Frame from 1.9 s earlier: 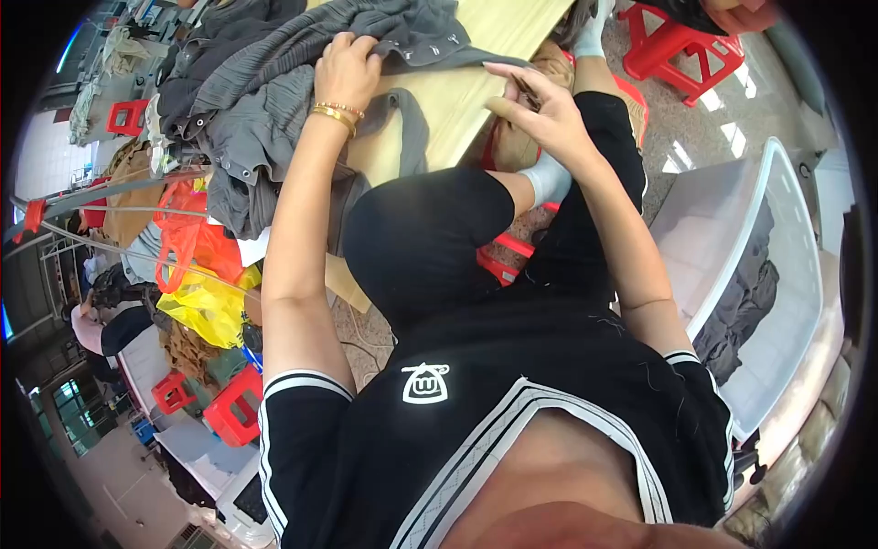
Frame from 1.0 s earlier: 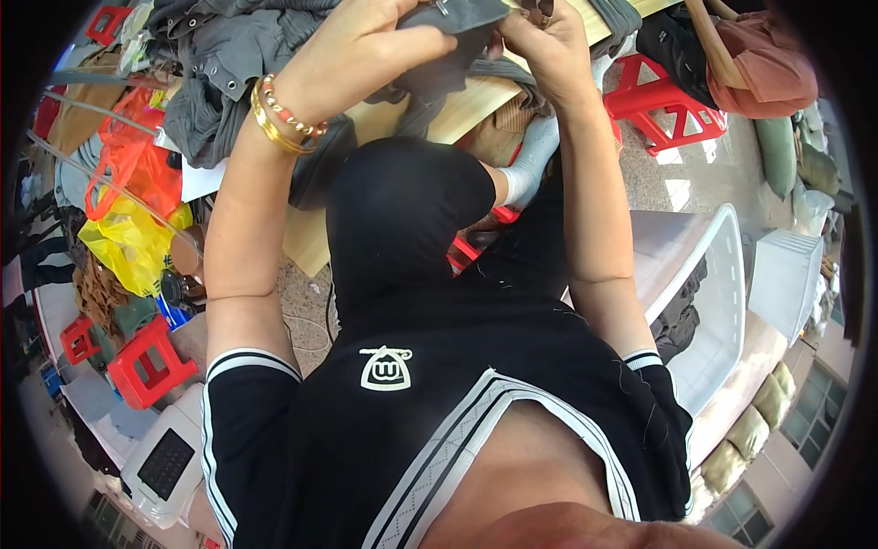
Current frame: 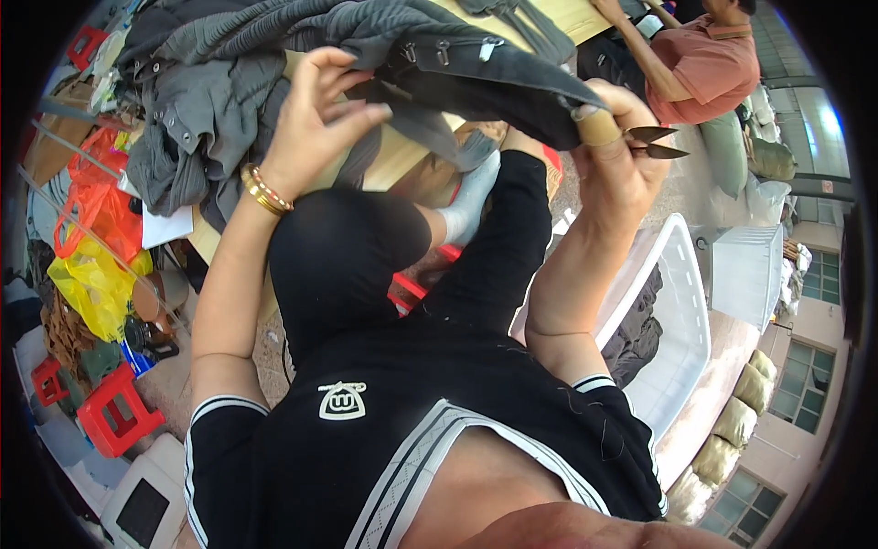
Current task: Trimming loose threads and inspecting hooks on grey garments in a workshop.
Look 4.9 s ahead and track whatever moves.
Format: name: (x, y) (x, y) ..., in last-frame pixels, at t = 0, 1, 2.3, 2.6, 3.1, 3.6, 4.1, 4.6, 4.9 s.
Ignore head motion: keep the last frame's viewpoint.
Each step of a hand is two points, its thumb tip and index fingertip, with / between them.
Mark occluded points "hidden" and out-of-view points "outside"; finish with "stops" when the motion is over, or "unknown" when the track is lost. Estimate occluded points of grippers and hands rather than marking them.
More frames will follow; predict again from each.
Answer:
grey ribbed garment with metal hooks: (460, 66) (514, 104) (393, 148) (350, 228) (336, 248) (346, 243) (321, 254) (317, 259) (312, 261)
metal thread snips: (650, 143) (710, 281) hidden hidden (497, 242) (416, 243) (341, 274) (345, 273) (337, 272)
left hand: (379, 110)/(350, 60) (265, 94)/(306, 33) (161, 158)/(191, 118) (263, 291)/(276, 278) (282, 298)/(271, 279) (302, 281)/(289, 276) (284, 288)/(279, 283) (277, 292)/(276, 282) (276, 297)/(278, 288)
right hand: (587, 116)/(570, 90) (685, 232)/(686, 223) (590, 232)/(584, 211) (510, 270)/(482, 257) (473, 259)/(468, 206) (403, 255)/(393, 218) (353, 295)/(320, 254) (357, 290)/(329, 254) (355, 285)/(328, 256)

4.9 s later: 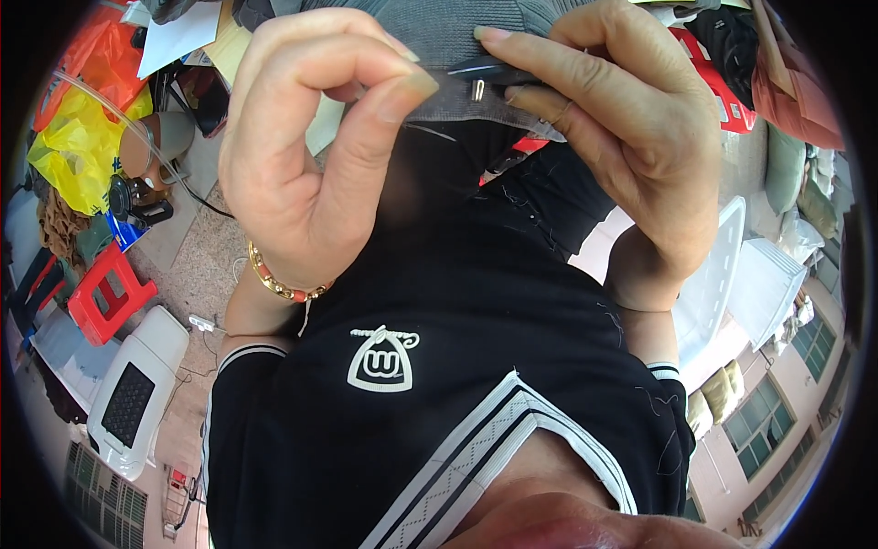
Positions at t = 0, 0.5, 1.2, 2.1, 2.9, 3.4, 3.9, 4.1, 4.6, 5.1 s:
grey ribbed garment with metal hooks: (446, 45) (459, 53) (450, 46) (429, 50) (396, 55) (472, 51) (513, 56) (492, 51) (461, 62) (480, 69)
metal thread snips: (505, 71) (571, 57) (538, 69) (494, 66) (433, 61) (700, 77) (623, 107) (600, 105) (583, 100) (570, 119)
left hand: (370, 81)/(381, 62) (407, 136)/(345, 100) (399, 119)/(400, 97) (367, 100)/(353, 88) (321, 66)/(318, 47) (341, 70)/(320, 47) (421, 91)/(411, 27) (362, 75)/(352, 38) (314, 46)/(310, 14) (425, 96)/(450, 83)
right hand: (526, 105)/(505, 37) (561, 87)/(549, 12) (531, 102)/(512, 20) (502, 111)/(469, 24) (467, 89)/(460, 43) (628, 67)/outside (594, 125)/(616, 58) (576, 129)/(596, 62) (555, 126)/(575, 58) (547, 151)/(567, 78)

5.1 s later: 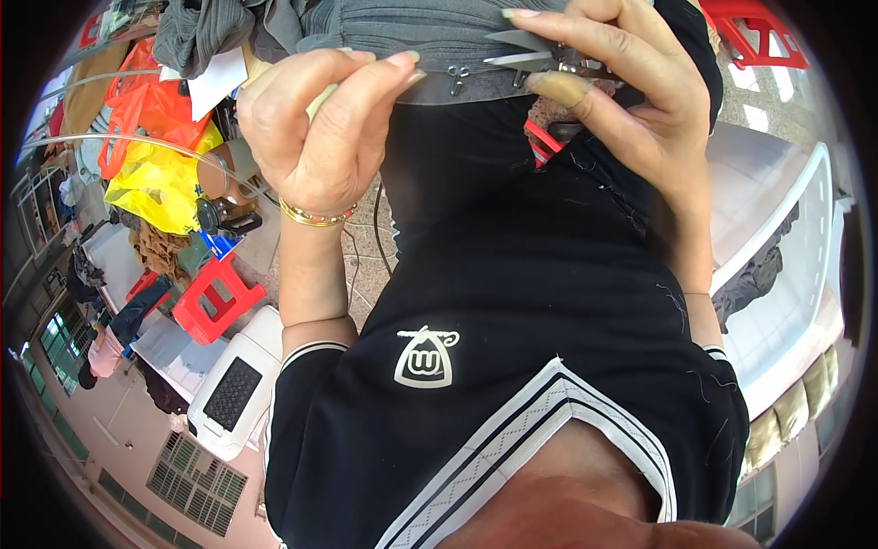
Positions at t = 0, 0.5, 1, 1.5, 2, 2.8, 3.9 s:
grey ribbed garment with metal hooks: (432, 38) (417, 39) (401, 45) (353, 49) (360, 47) (458, 43) (427, 37)
metal thread snips: (549, 55) (502, 76) (501, 77) (428, 69) (417, 66) hidden hidden
left hand: (410, 79)/(410, 62) (433, 101)/(421, 87) (378, 119)/(360, 108) (370, 120)/(351, 106) (316, 96)/(317, 78) (315, 56)/(306, 45) (408, 86)/(380, 54)
right hand: (541, 97)/(522, 13) (525, 109)/(483, 38) (511, 113)/(472, 38) (455, 64)/(464, 34) (448, 60)/(462, 31) outside (527, 2)/outside

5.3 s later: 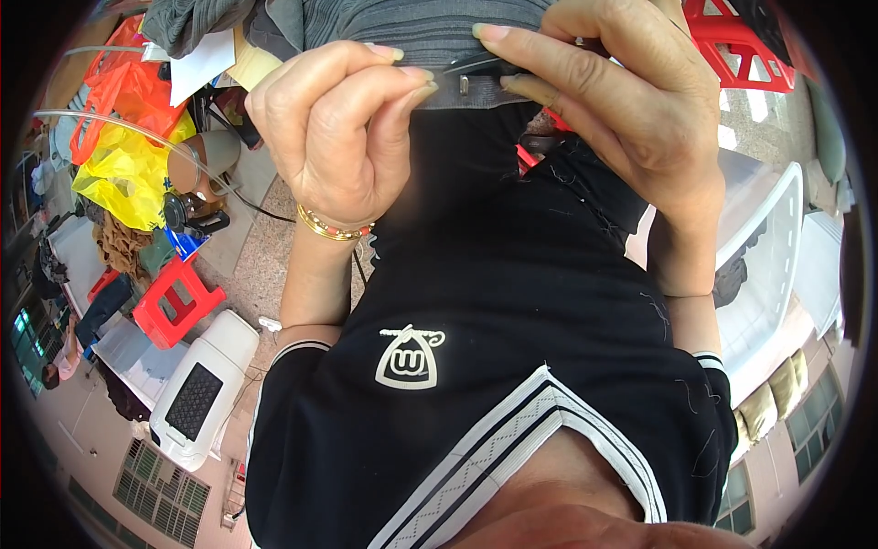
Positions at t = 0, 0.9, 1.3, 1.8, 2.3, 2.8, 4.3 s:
grey ribbed garment with metal hooks: (432, 34) (477, 40) (484, 27) (488, 34) (471, 29) (475, 40) (462, 49)
metal thread snips: (487, 66) (617, 55) (619, 69) (600, 77) (558, 74) (613, 63) (575, 55)
left hand: (424, 80)/(412, 70) (482, 119)/(465, 75) (465, 96)/(497, 73) (509, 142)/(514, 138) (398, 69)/(375, 41) (338, 37)/(330, 13) (392, 73)/(379, 42)
right hand: (536, 94)/(501, 35) (594, 83)/outside (596, 102)/(612, 27) (586, 104)/(602, 34) (552, 94)/(564, 36) (576, 80)/(599, 20) (552, 75)/(563, 10)

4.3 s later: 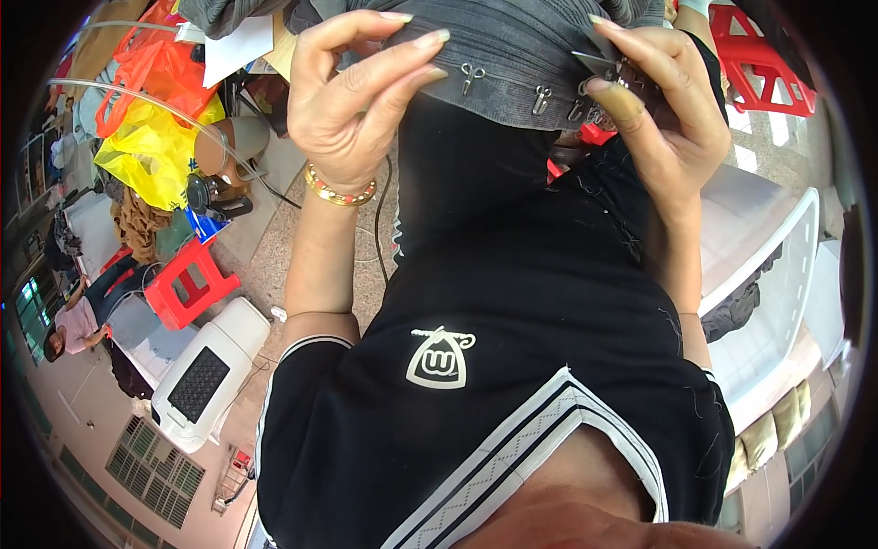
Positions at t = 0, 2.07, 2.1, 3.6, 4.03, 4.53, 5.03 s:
grey ribbed garment with metal hooks: (508, 52) (446, 51) (448, 49) (519, 65) (514, 52) (487, 50) (510, 61)
metal thread snips: (613, 67) (541, 66) (543, 62) hidden (610, 90) (562, 94) (589, 113)
left hand: (436, 70)/(428, 38) (420, 127)/(399, 113) (407, 121)/(391, 108) (477, 120)/(466, 81) (473, 86)/(484, 67) (475, 124)/(478, 107) (509, 142)/(499, 122)
right hand: (591, 85)/(605, 23) (556, 97)/(528, 33) (557, 93)/(530, 26) (616, 81)/(615, 7) (603, 128)/(603, 53) (578, 128)/(572, 54) (589, 144)/(588, 75)

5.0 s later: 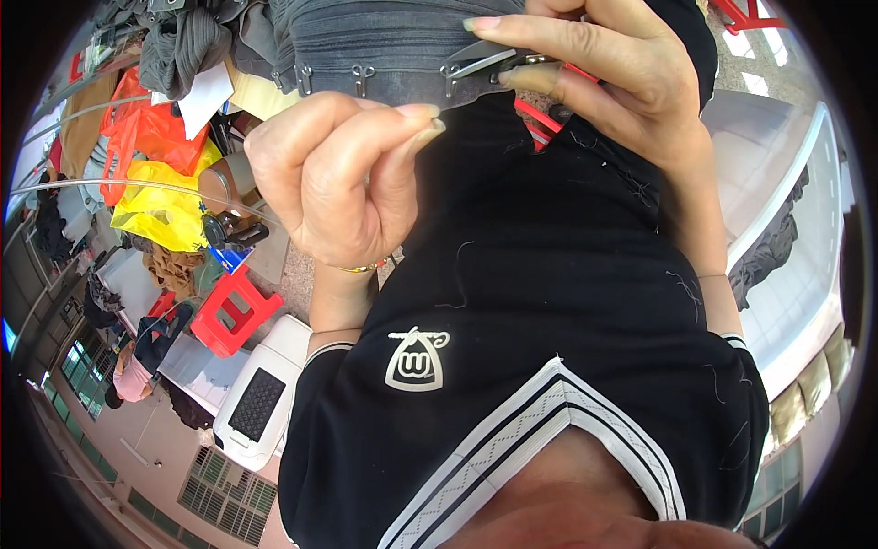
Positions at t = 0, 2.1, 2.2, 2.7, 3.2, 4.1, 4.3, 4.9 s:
grey ribbed garment with metal hooks: (391, 41) (413, 20) (424, 18) (365, 22) (352, 31) (320, 46) (329, 51) (445, 14)
metal thread snips: (505, 59) hidden outside (439, 26) (411, 35) (330, 43) (341, 38) (453, 19)
left hand: (421, 120)/(402, 105) (366, 61)/(341, 38) (359, 54)/(333, 40) (346, 69)/(340, 58) (334, 72)/(329, 63) (283, 66)/(282, 59) (284, 66)/(284, 58) (406, 69)/(383, 22)

